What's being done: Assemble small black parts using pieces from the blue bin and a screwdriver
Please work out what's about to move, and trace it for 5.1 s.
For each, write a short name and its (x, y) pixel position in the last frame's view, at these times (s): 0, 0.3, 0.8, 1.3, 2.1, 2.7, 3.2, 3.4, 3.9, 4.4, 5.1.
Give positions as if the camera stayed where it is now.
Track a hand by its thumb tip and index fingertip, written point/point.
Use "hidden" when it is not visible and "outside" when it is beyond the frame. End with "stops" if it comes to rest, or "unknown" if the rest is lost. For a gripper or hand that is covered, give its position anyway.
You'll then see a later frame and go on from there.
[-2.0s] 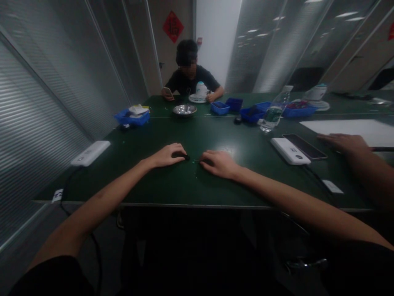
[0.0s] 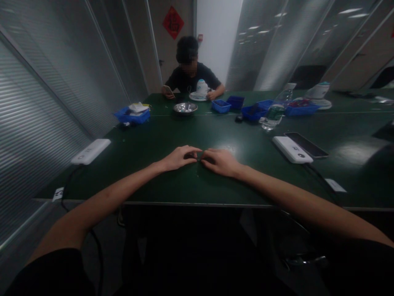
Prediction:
small black plastic part: (191, 155) (191, 155) (187, 154) (148, 135) (128, 136) (129, 138) (129, 138) (129, 138) (130, 137) (129, 137) (140, 135)
left hand: (196, 162)/(202, 152) (196, 161)/(202, 153) (192, 159)/(199, 150) (152, 139)/(154, 132) (129, 138)/(131, 136) (124, 130)/(124, 127) (127, 134)/(124, 131) (127, 135)/(125, 133) (130, 136)/(128, 135) (130, 137)/(129, 136) (140, 135)/(140, 133)

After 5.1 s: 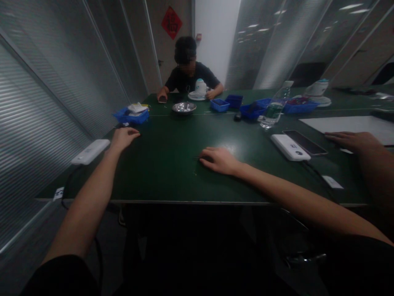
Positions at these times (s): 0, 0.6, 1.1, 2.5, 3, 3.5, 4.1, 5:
small black plastic part: (139, 135) (162, 139) (181, 148) (188, 157) (189, 158) (190, 157) stops
left hand: (139, 135)/(139, 133) (162, 140)/(163, 138) (180, 149)/(182, 147) (186, 159)/(187, 157) (186, 160)/(187, 157) (186, 160)/(188, 157) (187, 160)/(189, 158) (189, 161)/(191, 158)

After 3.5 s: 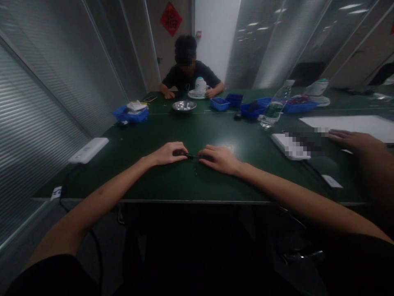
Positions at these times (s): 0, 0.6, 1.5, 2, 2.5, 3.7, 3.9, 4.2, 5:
small black plastic part: (190, 156) (191, 156) (193, 157) (192, 158) (192, 157) (192, 157) (192, 157) (191, 156) (161, 138)
left hand: (187, 158)/(188, 156) (187, 159)/(190, 156) (189, 160)/(191, 157) (189, 160)/(191, 157) (189, 160)/(190, 157) (188, 160)/(191, 156) (189, 160)/(191, 157) (188, 159)/(191, 155) (160, 141)/(159, 138)

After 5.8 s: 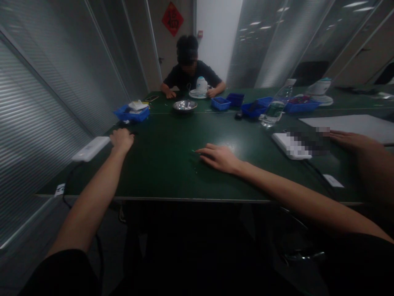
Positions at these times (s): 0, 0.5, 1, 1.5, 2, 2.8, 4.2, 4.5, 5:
left hand: (135, 135)/(130, 135) (157, 131)/(157, 128) (191, 154)/(196, 149) (192, 155)/(194, 155) (191, 155)/(193, 155) (162, 133)/(162, 133) (135, 132)/(132, 133) stops

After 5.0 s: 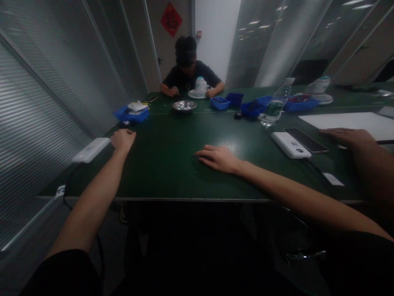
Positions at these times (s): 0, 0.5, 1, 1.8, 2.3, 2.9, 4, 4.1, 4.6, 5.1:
small black plastic part: (135, 134) (144, 131) (165, 134) (189, 152) (192, 155) stops
left hand: (136, 134)/(132, 135) (144, 132)/(142, 132) (164, 135)/(163, 133) (187, 154)/(189, 151) (188, 156)/(192, 153) (190, 158)/(195, 155) (189, 156)/(197, 150) (189, 156)/(197, 149) (190, 157)/(197, 148) (189, 158)/(198, 145)

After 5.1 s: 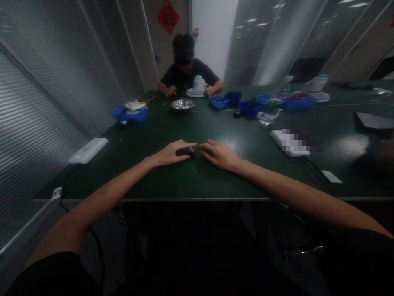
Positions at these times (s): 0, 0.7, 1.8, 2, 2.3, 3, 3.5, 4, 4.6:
small black plastic part: (192, 153) (179, 145) (127, 134) (127, 134) (126, 134) (128, 134) (134, 133) stops
left hand: (189, 158)/(197, 145) (176, 147)/(182, 138) (129, 137)/(127, 135) (128, 137)/(127, 135) (127, 134)/(124, 131) (126, 139)/(128, 134) (125, 136)/(125, 131) (132, 133)/(132, 129) (133, 133)/(133, 129)

